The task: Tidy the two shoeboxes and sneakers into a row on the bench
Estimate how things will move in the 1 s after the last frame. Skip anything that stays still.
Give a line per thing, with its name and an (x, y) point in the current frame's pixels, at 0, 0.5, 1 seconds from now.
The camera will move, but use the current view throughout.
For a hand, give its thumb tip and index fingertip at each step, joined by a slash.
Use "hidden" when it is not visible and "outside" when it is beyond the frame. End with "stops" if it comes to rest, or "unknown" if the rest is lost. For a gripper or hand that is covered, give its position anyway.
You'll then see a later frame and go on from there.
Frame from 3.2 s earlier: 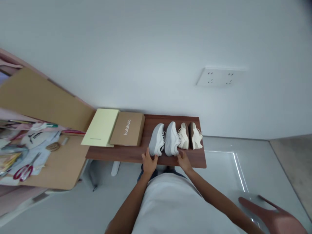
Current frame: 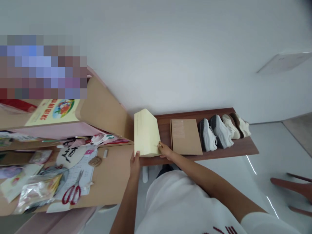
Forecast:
left hand: (138, 151)/(138, 147) (156, 157)/(154, 150) (144, 149)/(134, 149)
right hand: (156, 145)/(156, 144) (163, 144)/(161, 143) (165, 149)/(164, 148)

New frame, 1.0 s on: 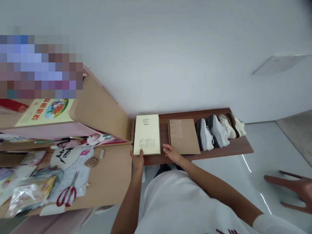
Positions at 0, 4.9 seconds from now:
left hand: (142, 149)/(132, 149) (140, 164)/(138, 161)
right hand: (163, 149)/(162, 148) (194, 163)/(190, 159)

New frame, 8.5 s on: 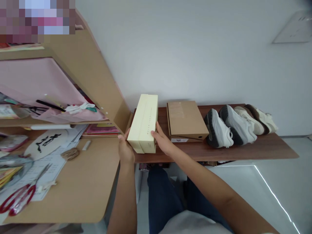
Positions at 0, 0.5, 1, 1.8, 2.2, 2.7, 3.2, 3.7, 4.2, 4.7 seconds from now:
pale yellow shoebox: (144, 124) (151, 122) (141, 125) stops
left hand: (122, 133)/(132, 128) (139, 136)/(141, 136) (120, 134)/(121, 131) (125, 133)/(124, 131) (123, 135)/(120, 132) (169, 128)/(167, 125) (166, 127)/(169, 126) (172, 128)/(172, 123) (186, 124)/(177, 118) (175, 133)/(175, 132)
right hand: (150, 131)/(156, 121) (161, 130)/(165, 120) (157, 128)/(156, 123) (153, 135)/(154, 130) (155, 142)/(159, 133) (192, 125)/(196, 115) (197, 125)/(202, 117) (197, 127)/(193, 123) (202, 119)/(196, 112) (212, 120)/(207, 113)

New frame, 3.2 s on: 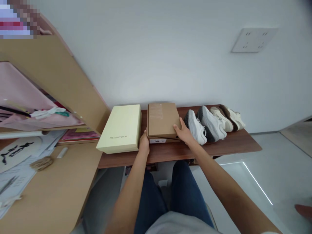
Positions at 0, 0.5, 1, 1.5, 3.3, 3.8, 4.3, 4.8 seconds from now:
white sneaker with grey sole: (196, 127) (196, 127) (196, 127) (196, 127) (196, 127) (195, 124) (189, 124) (185, 121)
white sneaker with grey sole: (212, 124) (212, 124) (212, 124) (212, 124) (212, 124) (211, 123) (209, 123) (206, 115)
left hand: (145, 130)/(149, 128) (145, 130)/(147, 125) (158, 126)/(152, 120) (154, 135)/(155, 134) (146, 131)/(142, 127) (209, 143)/(211, 138) (202, 139)/(206, 138) (194, 132)/(195, 130)
right hand: (174, 126)/(180, 118) (171, 128)/(170, 125) (172, 120)/(171, 114) (183, 121)/(182, 114) (173, 131)/(173, 127) (222, 129)/(220, 127) (217, 132)/(217, 133) (211, 126)/(211, 123)

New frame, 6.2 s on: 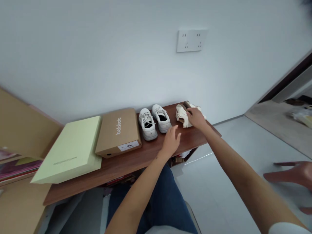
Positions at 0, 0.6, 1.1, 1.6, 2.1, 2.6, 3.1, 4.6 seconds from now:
cream sneaker with brown sole: (183, 116) (183, 114) (175, 110) (175, 111) (175, 110) (175, 110) (180, 115) (180, 115)
cream sneaker with brown sole: (195, 109) (194, 111) (189, 109) (187, 110) (188, 109) (187, 109) (192, 113) (192, 113)
left hand: (178, 134)/(177, 126) (186, 125)/(185, 124) (183, 121)/(184, 116) (181, 121)/(182, 117) (180, 121)/(181, 116) (179, 119)/(181, 114) (185, 129)/(187, 123) (179, 128)/(176, 124)
right hand: (188, 114)/(187, 111) (197, 117)/(198, 117) (190, 117)/(191, 112) (188, 118)/(188, 113) (187, 118)/(187, 113) (188, 116)/(187, 112) (190, 120)/(188, 118) (200, 114)/(205, 114)

